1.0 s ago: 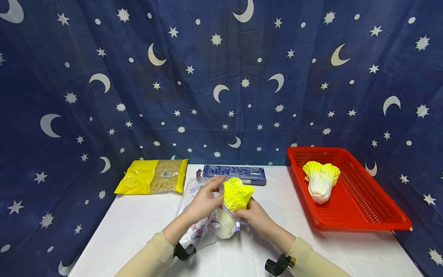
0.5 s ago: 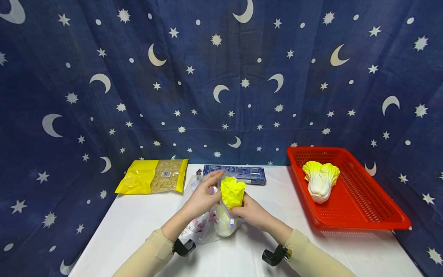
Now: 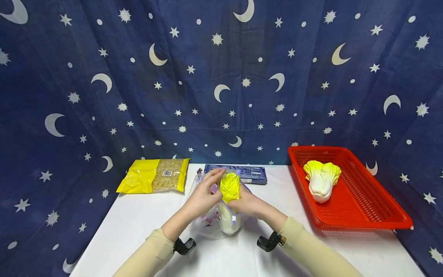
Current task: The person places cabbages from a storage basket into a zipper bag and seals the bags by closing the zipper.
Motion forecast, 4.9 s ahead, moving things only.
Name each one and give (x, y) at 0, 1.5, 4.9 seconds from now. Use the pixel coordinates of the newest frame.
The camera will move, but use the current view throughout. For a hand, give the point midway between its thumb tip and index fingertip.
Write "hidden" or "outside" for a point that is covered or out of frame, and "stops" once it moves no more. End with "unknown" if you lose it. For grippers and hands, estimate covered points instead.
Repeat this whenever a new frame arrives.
clear cartoon-printed bag with purple zipper: (214, 209) (223, 207) (223, 210)
left hand: (224, 181) (237, 189) (252, 205)

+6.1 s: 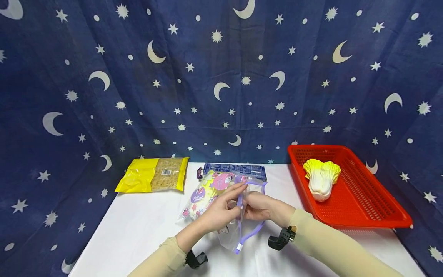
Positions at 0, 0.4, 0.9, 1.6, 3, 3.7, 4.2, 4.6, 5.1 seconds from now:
right hand: (233, 202) (238, 206) (251, 210) (283, 177) unknown

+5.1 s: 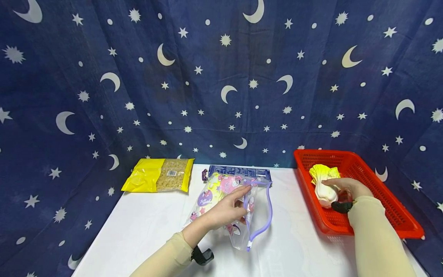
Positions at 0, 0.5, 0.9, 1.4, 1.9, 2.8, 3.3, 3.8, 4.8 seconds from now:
napa cabbage with yellow leaves: (325, 184) (324, 184) (324, 184) (324, 184) (329, 171) (324, 157) (309, 158) (294, 160) (280, 180)
right hand: (333, 185) (333, 186) (330, 186) (331, 187) (337, 173) (329, 158) (315, 157) (302, 160) (287, 181)

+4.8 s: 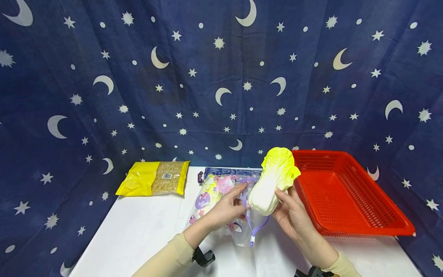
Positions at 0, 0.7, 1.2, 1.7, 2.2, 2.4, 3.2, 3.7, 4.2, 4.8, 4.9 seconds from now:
napa cabbage with yellow leaves: (273, 181) (270, 190) (270, 193) (270, 193) (265, 194) (263, 196) (269, 192) (266, 195) (257, 199) (250, 201) (249, 201)
clear cartoon-printed bag with purple zipper: (227, 209) (225, 209) (225, 209) (225, 209) (223, 210) (222, 210) (220, 210) stops
left hand: (249, 198) (248, 197) (247, 195) (248, 195) (250, 195) (250, 193) (246, 195) (244, 194) (245, 192) (242, 189) (241, 189)
right hand: (282, 181) (277, 191) (277, 195) (276, 196) (270, 196) (268, 198) (267, 198) (262, 202) (257, 207) (250, 211) (249, 210)

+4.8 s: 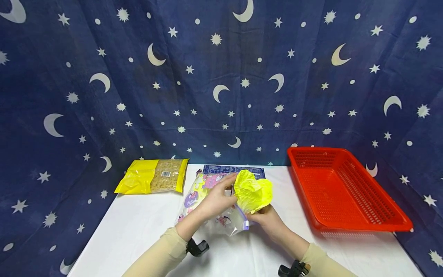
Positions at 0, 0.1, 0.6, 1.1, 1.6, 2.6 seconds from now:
napa cabbage with yellow leaves: (248, 199) (247, 199) (244, 201) (248, 195) (254, 191) (241, 204)
right hand: (248, 208) (247, 207) (248, 209) (251, 199) (250, 199) (240, 205)

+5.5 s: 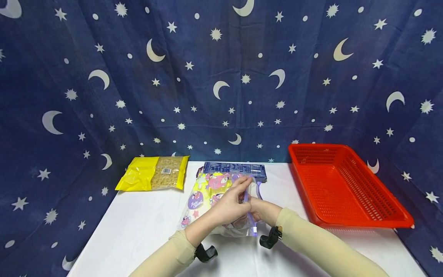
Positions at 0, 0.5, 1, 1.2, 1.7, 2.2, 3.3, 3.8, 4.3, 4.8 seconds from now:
left hand: (252, 191) (251, 191) (250, 192) (250, 192) (250, 192) (250, 193) (251, 200) (250, 233) (240, 242) (204, 227)

